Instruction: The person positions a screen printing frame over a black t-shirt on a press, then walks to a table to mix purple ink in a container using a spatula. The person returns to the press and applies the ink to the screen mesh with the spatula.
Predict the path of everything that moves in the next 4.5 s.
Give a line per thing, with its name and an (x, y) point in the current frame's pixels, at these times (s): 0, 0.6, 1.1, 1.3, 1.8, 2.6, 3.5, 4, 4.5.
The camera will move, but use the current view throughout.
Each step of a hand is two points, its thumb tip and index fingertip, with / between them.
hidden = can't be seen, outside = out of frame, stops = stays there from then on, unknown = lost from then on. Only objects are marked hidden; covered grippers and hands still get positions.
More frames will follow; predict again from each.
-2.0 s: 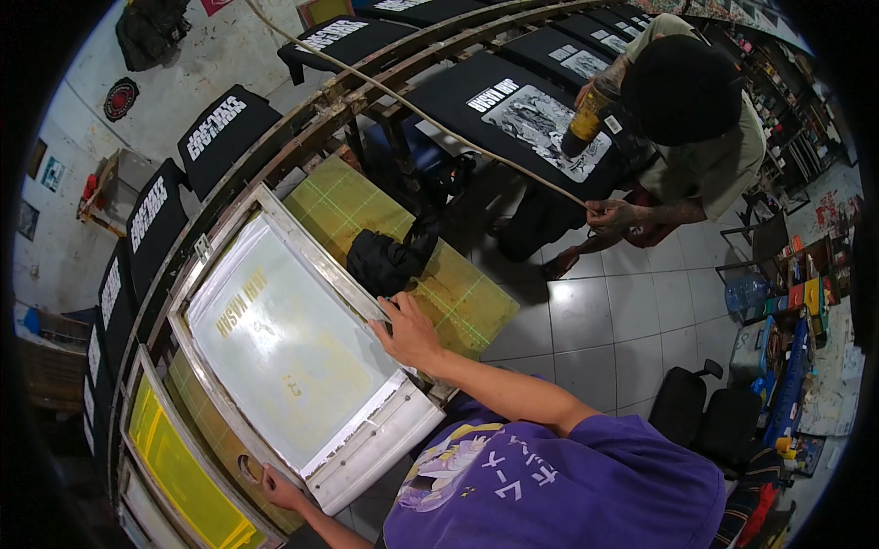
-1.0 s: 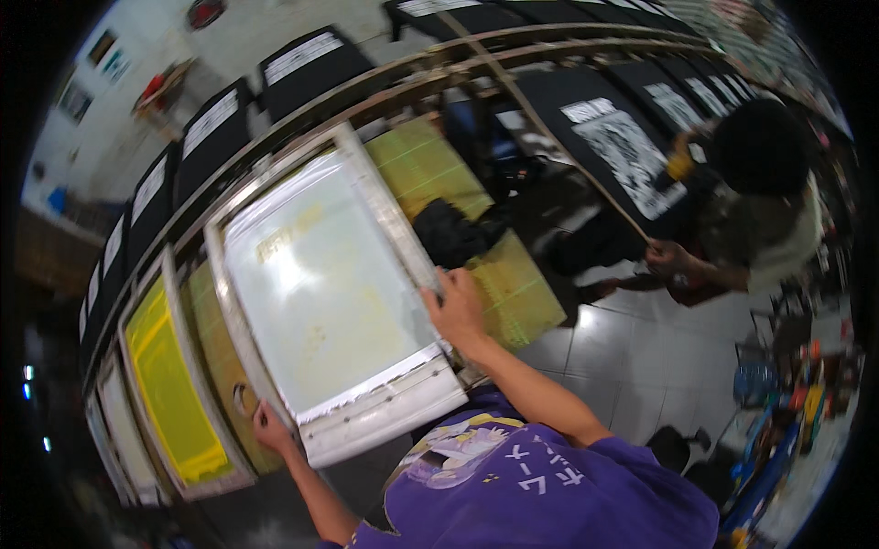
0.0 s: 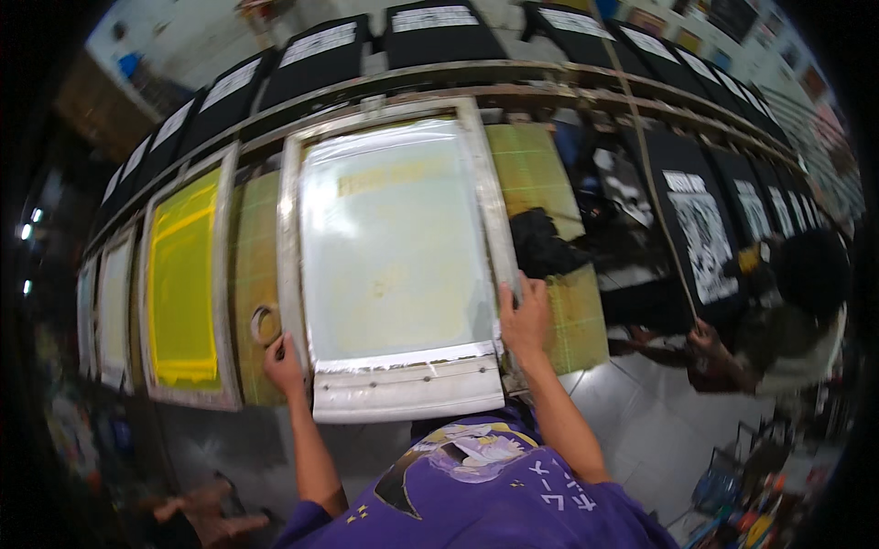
right hand: (504, 288)/(519, 275) (506, 285)/(520, 276) (509, 280)/(521, 274) (512, 280)/(523, 274) (520, 277)/(525, 273) (525, 275)/(529, 275) (520, 276)/(523, 276) stops

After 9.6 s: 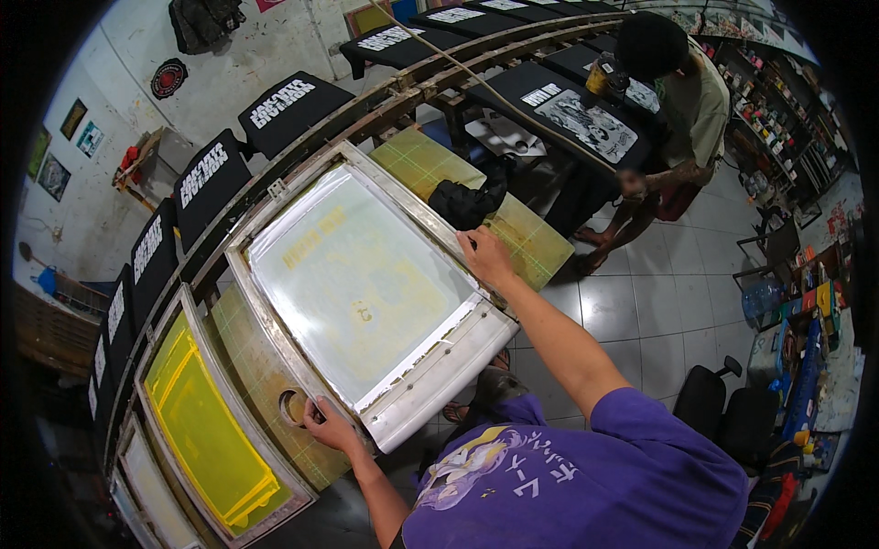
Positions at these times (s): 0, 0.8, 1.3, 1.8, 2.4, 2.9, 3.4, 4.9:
right hand: (460, 235)/(464, 237) (471, 229)/(475, 235) (469, 230)/(474, 219) (459, 240)/(468, 230) (453, 248)/(464, 227) stops

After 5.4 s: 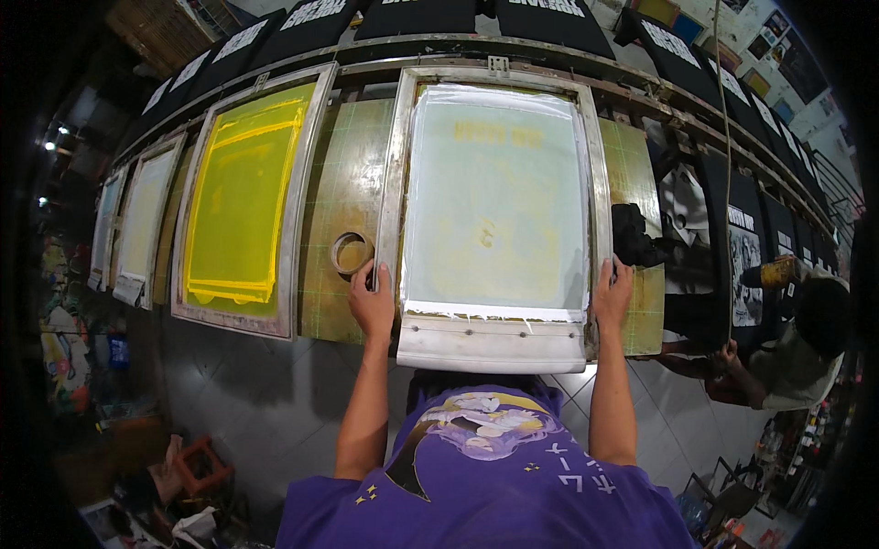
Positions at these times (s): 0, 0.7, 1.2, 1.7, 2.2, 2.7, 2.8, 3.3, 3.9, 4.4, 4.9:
metal screen printing frame with pale white mesh: (496, 203) (498, 205) (499, 208) (408, 273) (390, 471) (393, 486) (394, 487) (395, 487) (397, 488) (400, 495) (375, 426)
left hand: (382, 266)/(373, 263) (397, 267)/(373, 257) (378, 213)/(353, 233) (217, 256)/(209, 280) (243, 481)/(240, 479) (274, 525)/(262, 516) (277, 529)/(262, 516) (276, 520)/(272, 517) (277, 510)/(278, 514) (278, 495)/(285, 498) (226, 417)/(231, 424)
right hand: (608, 262)/(614, 256) (607, 264)/(615, 262) (606, 249)/(604, 259) (528, 378)/(510, 365) (537, 487)/(526, 473) (536, 498)/(525, 482) (539, 497)/(529, 483) (538, 498)/(527, 481) (532, 496)/(520, 472) (518, 514)/(512, 503) (499, 473)/(500, 432)

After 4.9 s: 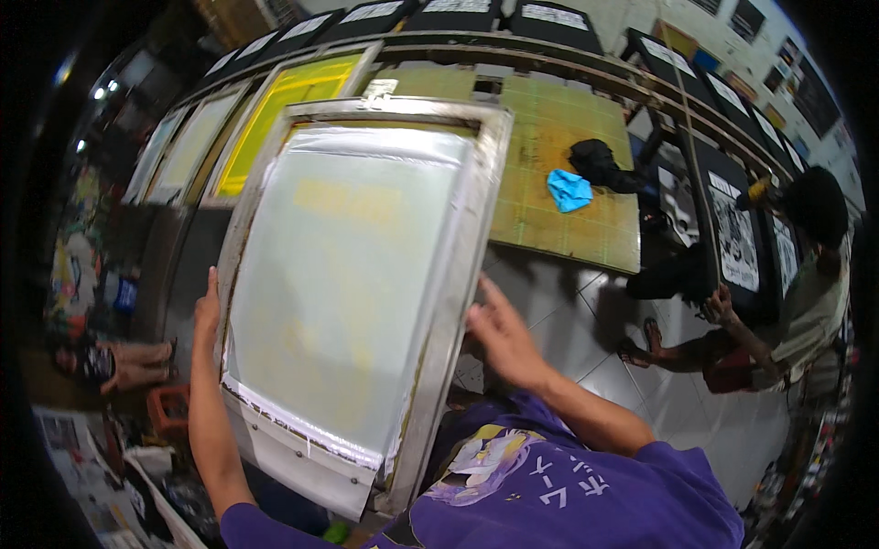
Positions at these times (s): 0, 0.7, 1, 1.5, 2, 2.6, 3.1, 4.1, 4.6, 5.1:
metal screen printing frame with pale white mesh: (346, 288) (478, 135) (502, 142) (496, 137) stops
left hand: (210, 274)/(210, 306) (351, 125)/(361, 148) (394, 152)/(400, 166) (396, 148)/(385, 151) (390, 155)/(383, 161) (387, 147)/(380, 148) stops
right hand: (463, 330)/(470, 297) (572, 175)/(576, 180) (603, 179)/(602, 186) (586, 176)/(588, 187) (573, 167)/(583, 184) (571, 166)/(585, 171) (575, 170)/(580, 179) stops

